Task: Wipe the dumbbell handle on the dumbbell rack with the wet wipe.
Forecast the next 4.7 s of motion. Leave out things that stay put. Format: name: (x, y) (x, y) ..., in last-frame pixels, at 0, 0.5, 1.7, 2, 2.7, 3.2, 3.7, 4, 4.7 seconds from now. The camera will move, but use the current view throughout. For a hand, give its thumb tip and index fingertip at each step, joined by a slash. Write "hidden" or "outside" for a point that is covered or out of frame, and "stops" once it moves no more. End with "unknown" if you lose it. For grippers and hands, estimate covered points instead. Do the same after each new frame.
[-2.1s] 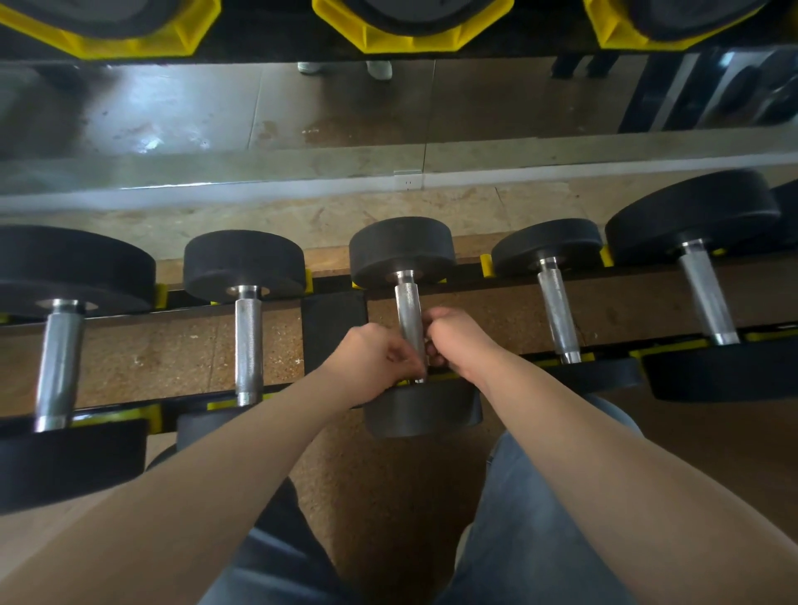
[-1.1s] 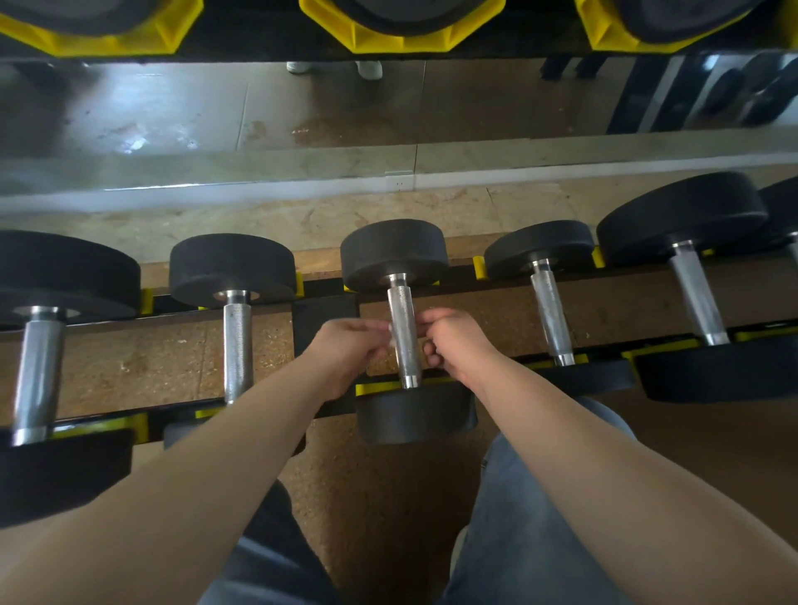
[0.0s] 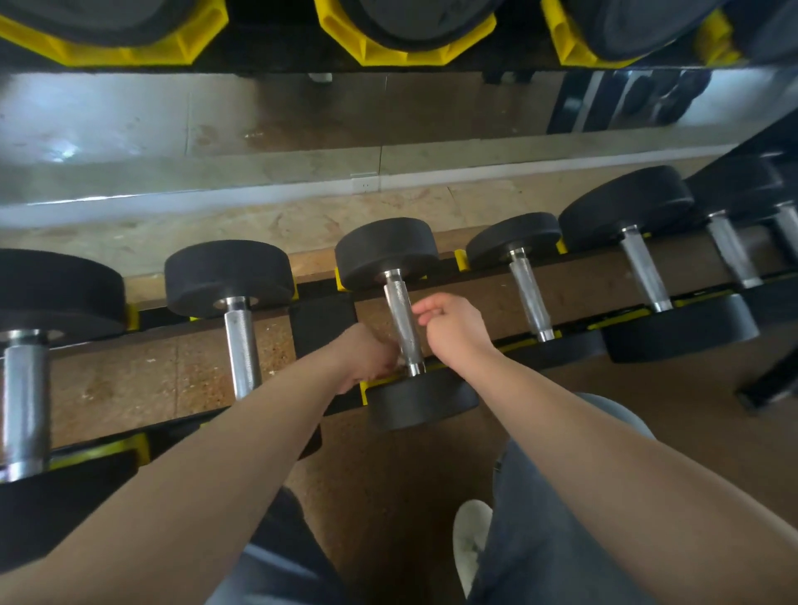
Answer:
small white wet wipe: hidden hidden hidden (352, 336) (223, 331) (223, 322) (241, 348) (235, 370) (256, 337)
left hand: (389, 351)/(394, 360) (410, 353)/(415, 352) (398, 340)/(401, 343) (349, 328)/(344, 325) (204, 370)/(211, 357) (205, 385)/(229, 365) (206, 381)/(233, 365) stops
right hand: (430, 312)/(412, 303) (439, 312)/(423, 301) (429, 310)/(419, 295) (371, 327)/(358, 300) (225, 326)/(225, 324) (231, 320)/(234, 325) (243, 331)/(237, 331) (233, 373)/(233, 354) (260, 327)/(251, 320)

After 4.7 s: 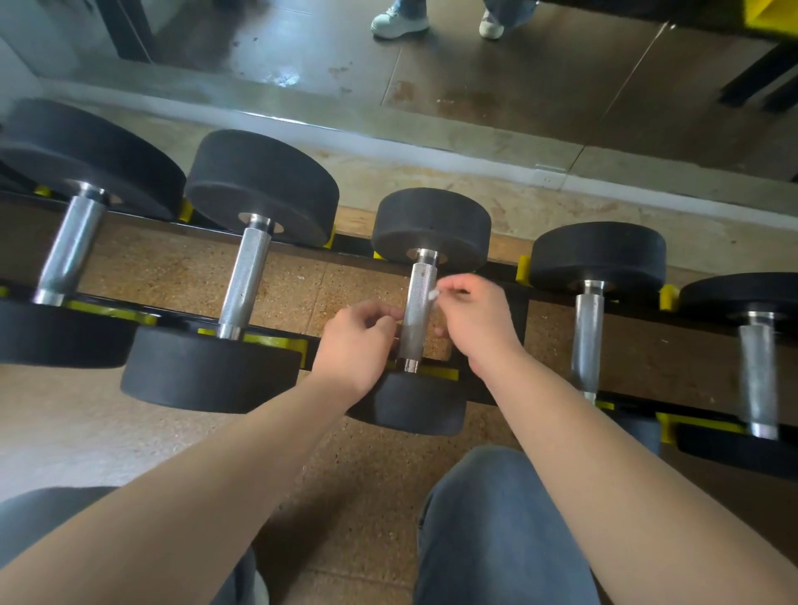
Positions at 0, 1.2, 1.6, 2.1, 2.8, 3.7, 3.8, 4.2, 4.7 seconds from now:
small white wet wipe: (433, 296) (425, 352) (429, 337) (428, 358) (410, 295) stops
left hand: (386, 320)/(409, 320) (385, 321)/(408, 320) (382, 319)/(406, 318) (381, 319)/(405, 320) (375, 325)/(400, 330) (397, 308)/(404, 302) (397, 319)/(403, 307) (413, 292)/(407, 293) (414, 289)/(411, 290)
right hand: (441, 288)/(434, 278) (427, 352)/(420, 359) (432, 342)/(418, 338) (429, 354)/(413, 350) (415, 292)/(411, 288) (400, 302)/(399, 292) (414, 307)/(407, 292) (439, 316)/(429, 297) (440, 308)/(431, 294)

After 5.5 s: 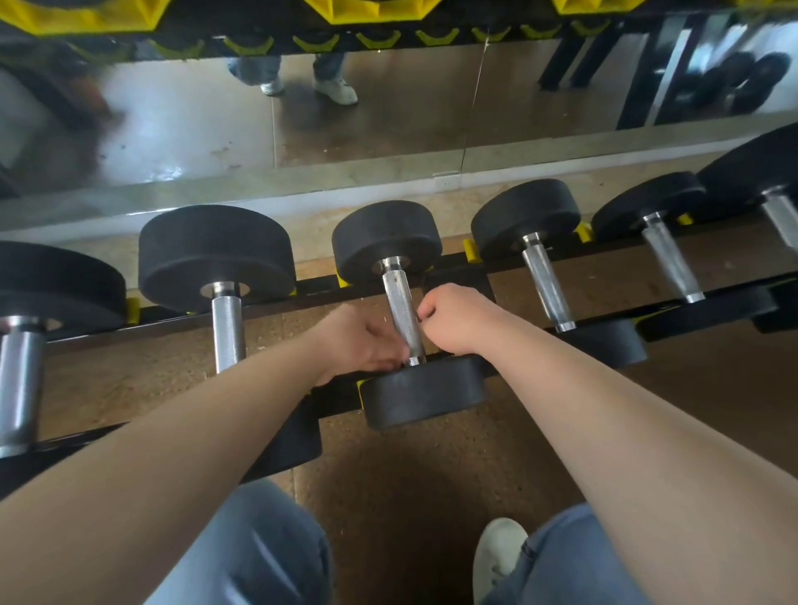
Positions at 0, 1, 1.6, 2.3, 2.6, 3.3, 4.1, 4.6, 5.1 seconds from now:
left hand: (408, 351)/(405, 348) (397, 360)/(417, 354) (398, 338)/(413, 328) (394, 323)/(408, 304) (399, 362)/(416, 356) (393, 314)/(403, 306) (402, 358)/(419, 348) (400, 326)/(399, 321) (393, 276)/(400, 273)
right hand: (428, 319)/(418, 325) (434, 319)/(418, 316) (448, 323)/(423, 314) (450, 334)/(425, 324) (448, 341)/(424, 335) (446, 328)/(420, 322) (444, 334)/(418, 325) (445, 333)/(418, 323) (431, 313)/(407, 310)

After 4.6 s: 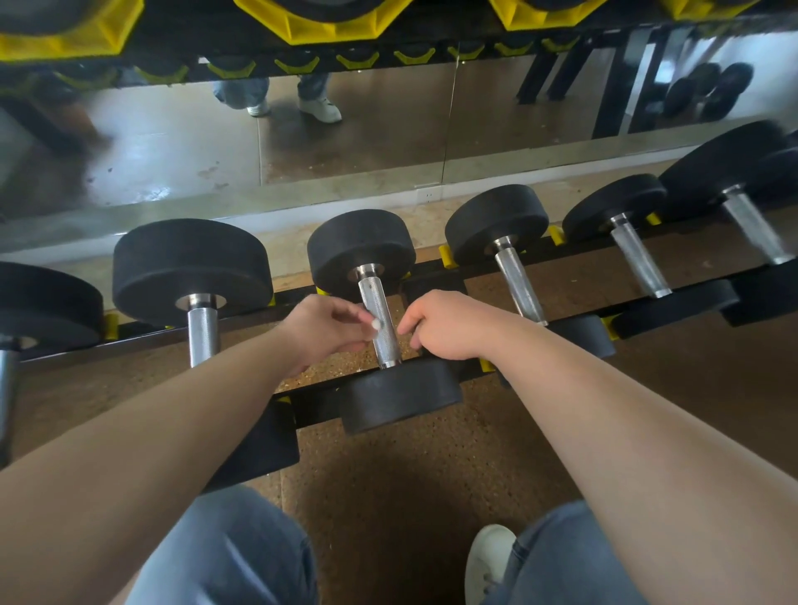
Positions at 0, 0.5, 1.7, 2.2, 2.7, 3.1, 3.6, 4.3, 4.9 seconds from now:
small white wet wipe: (375, 326) hidden (374, 321) (374, 305) (354, 309) (337, 312) (312, 317) (205, 353) (199, 382)
left hand: (376, 331)/(375, 326) (367, 282)/(374, 279) (369, 302)/(367, 308) (370, 305)/(365, 305) (351, 311)/(357, 316) (361, 325)/(368, 330) (313, 306)/(322, 300) (165, 332)/(183, 327) (171, 341)/(172, 330)
right hand: (418, 335)/(393, 327) (404, 316)/(380, 315) (374, 318)/(369, 302) (384, 302)/(380, 298) (384, 338)/(380, 336) (372, 326)/(373, 327) (312, 310)/(308, 303) (204, 350)/(204, 348) (199, 376)/(197, 375)

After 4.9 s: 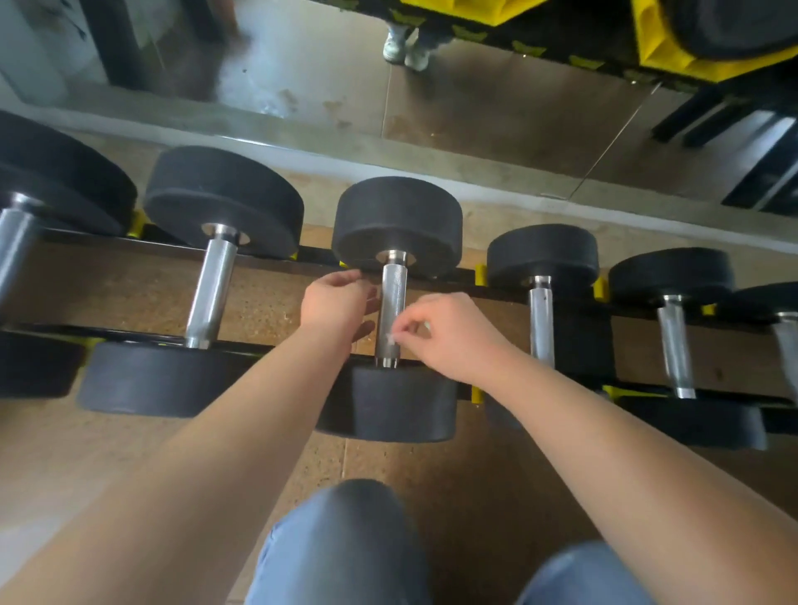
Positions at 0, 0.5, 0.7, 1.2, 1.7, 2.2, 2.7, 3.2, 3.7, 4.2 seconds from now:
small white wet wipe: (391, 337) (409, 321) (410, 286) (415, 283) (413, 269) (407, 290) (406, 332) (403, 297) (388, 269) (375, 272)
left hand: (363, 287)/(364, 276) (384, 281)/(395, 315) (389, 284)/(390, 311) (384, 290)/(383, 303) (389, 288)/(392, 282) (389, 282)/(385, 275) (390, 288)/(390, 283) (381, 294)/(392, 286) (380, 301)/(392, 278) (357, 298)/(363, 274)
right hand: (395, 332)/(389, 329) (405, 315)/(406, 312) (405, 282)/(400, 273) (412, 281)/(414, 273) (408, 266)/(406, 260) (406, 300)/(391, 291) (407, 338)/(393, 335) (404, 295)/(403, 287) (395, 266)/(391, 274) (385, 266)/(382, 288)

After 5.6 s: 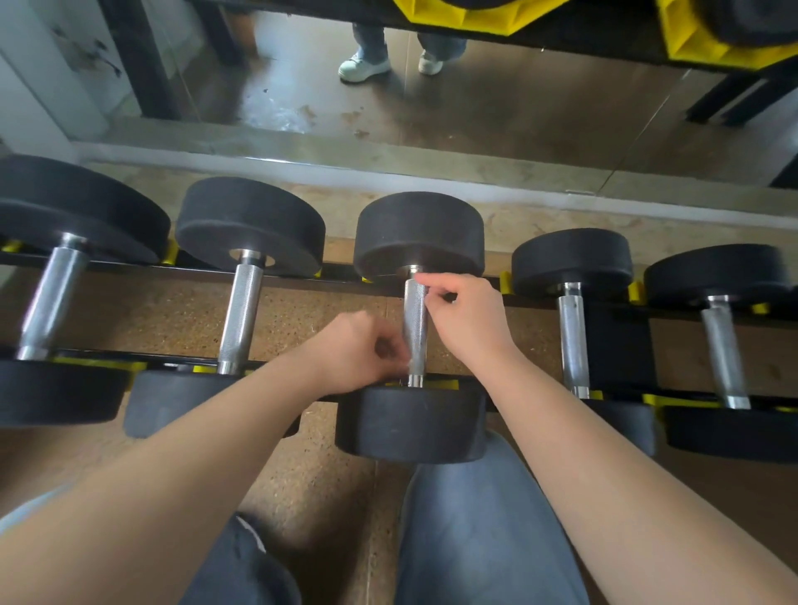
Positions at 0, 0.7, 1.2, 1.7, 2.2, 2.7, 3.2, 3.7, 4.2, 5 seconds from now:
small white wet wipe: hidden hidden hidden hidden hidden (396, 318) (424, 358) hidden hidden hidden
left hand: (403, 361)/(404, 357) (396, 345)/(396, 334) (398, 341)/(405, 334) (409, 348)/(423, 345) (412, 341)/(426, 339) (394, 329)/(399, 320) (412, 341)/(417, 335) (395, 340)/(407, 329) (397, 338)/(407, 330) (395, 347)/(408, 336)
right hand: (435, 287)/(417, 268) (416, 285)/(415, 269) (413, 283)/(413, 268) (422, 282)/(420, 267) (449, 322)/(442, 313) (456, 329)/(449, 319) (430, 362)/(432, 368) (434, 365)/(437, 378) (431, 374)/(436, 375) (415, 359)/(416, 369)

